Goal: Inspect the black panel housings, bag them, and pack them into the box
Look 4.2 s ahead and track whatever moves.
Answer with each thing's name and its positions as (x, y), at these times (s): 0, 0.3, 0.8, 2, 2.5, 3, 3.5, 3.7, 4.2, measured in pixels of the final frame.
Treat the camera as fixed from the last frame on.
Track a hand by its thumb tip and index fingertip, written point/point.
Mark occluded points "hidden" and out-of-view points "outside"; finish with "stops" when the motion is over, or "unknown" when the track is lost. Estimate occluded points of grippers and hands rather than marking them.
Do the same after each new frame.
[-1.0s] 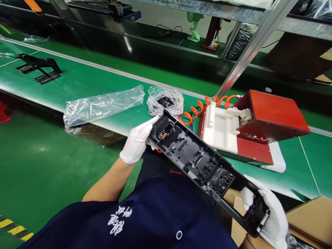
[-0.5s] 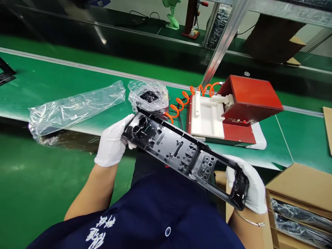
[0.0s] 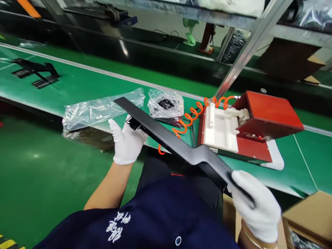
long black panel housing: (182, 149) (142, 141) (129, 142) (147, 145) (162, 145) (160, 145) (160, 146) (159, 147) (156, 147)
left hand: (112, 116)/(140, 113) (81, 121)/(120, 109) (81, 120)/(110, 107) (115, 121)/(137, 114) (139, 119)/(147, 113) (136, 118)/(149, 111) (135, 118)/(150, 113) (136, 118)/(148, 112) (132, 117)/(145, 109)
right hand: (229, 186)/(224, 175) (184, 172)/(166, 172) (168, 104)/(171, 109) unknown

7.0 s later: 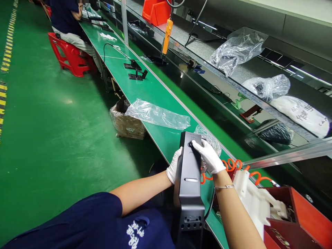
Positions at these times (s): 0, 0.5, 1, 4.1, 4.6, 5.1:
long black panel housing: (190, 187) (190, 190) (194, 193) outside outside outside
left hand: (184, 147)/(197, 149) (185, 150)/(198, 152) (188, 152)/(199, 155) (239, 236)/outside (236, 228)/outside (233, 219)/outside
right hand: (192, 141)/(190, 141) (189, 145)/(190, 141) (199, 142)/(198, 138) unknown

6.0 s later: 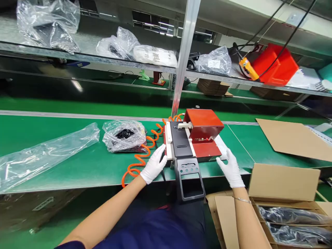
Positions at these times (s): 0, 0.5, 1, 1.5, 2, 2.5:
right hand: (217, 157)/(226, 149) (208, 139)/(221, 125) unknown

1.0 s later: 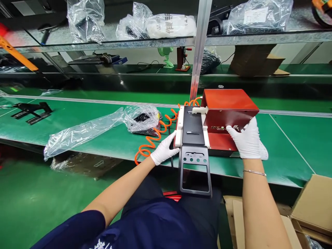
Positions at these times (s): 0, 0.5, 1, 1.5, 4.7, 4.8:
long black panel housing: (193, 145) (193, 145) (193, 145) (193, 145) (138, 214) (111, 154)
left hand: (179, 149)/(177, 131) (179, 149)/(177, 131) (180, 149)/(178, 131) (180, 149)/(178, 130) (123, 240)/(126, 210) (107, 172)/(115, 163)

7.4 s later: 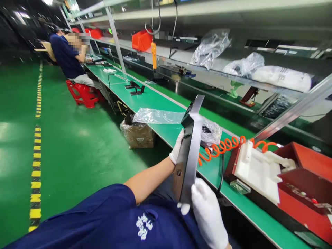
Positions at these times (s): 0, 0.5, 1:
long black panel housing: (190, 142) (196, 141) (228, 162)
right hand: (190, 184)/(181, 190) (214, 176)/(203, 171) (198, 183)/(193, 173)

